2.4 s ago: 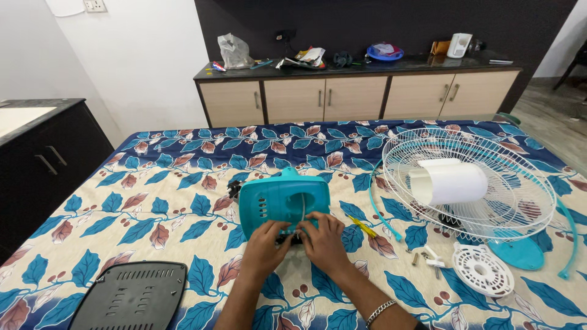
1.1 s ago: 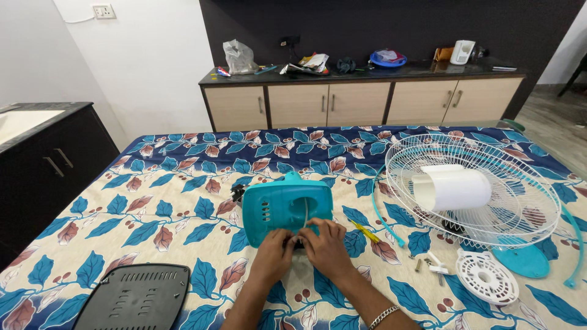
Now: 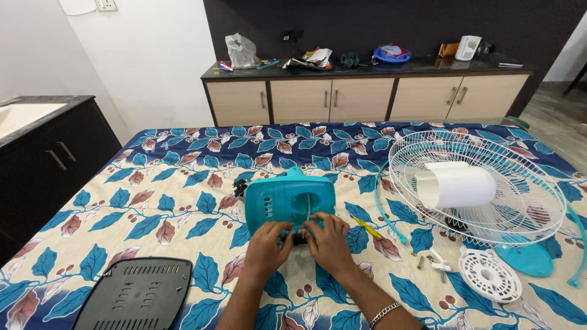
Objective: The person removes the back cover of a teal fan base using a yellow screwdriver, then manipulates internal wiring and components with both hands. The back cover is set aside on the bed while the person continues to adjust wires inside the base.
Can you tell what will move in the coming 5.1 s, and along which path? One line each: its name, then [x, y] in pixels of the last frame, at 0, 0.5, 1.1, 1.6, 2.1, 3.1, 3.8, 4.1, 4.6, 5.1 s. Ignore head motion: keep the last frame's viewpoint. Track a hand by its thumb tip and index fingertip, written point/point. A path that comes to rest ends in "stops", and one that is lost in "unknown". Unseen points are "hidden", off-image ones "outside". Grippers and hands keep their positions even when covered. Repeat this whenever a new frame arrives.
black switch assembly with wires: [297, 238] [299, 238] [295, 239] [296, 238] [294, 229] [291, 222] [291, 224] stops
left hand: [290, 235]/[290, 227] [293, 235]/[293, 232] [284, 226]/[281, 225] [293, 246]/[291, 232] [295, 238]/[289, 219] [291, 229]/[288, 215] [292, 228]/[287, 210] [289, 227]/[283, 210] [291, 230]/[288, 216] [294, 231]/[291, 218]

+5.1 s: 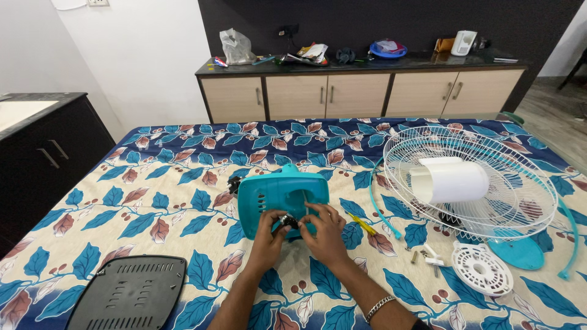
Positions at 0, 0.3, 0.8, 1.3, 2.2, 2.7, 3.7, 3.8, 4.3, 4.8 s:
left hand: [288, 227]/[285, 214] [288, 228]/[286, 214] [288, 229]/[287, 216] [288, 231]/[289, 218] [290, 232]/[290, 219] [292, 239]/[289, 230] stops

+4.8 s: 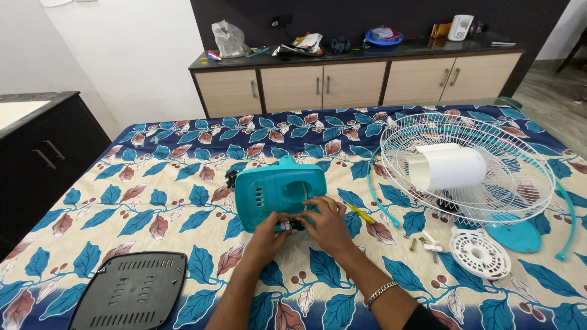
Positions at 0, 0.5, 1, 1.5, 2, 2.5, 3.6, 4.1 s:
left hand: [292, 231]/[288, 220] [290, 233]/[290, 220] [288, 231]/[289, 223] [292, 223]/[281, 206] [291, 226]/[290, 212] [288, 227]/[291, 221] [292, 221]/[284, 209] [290, 219]/[283, 208]

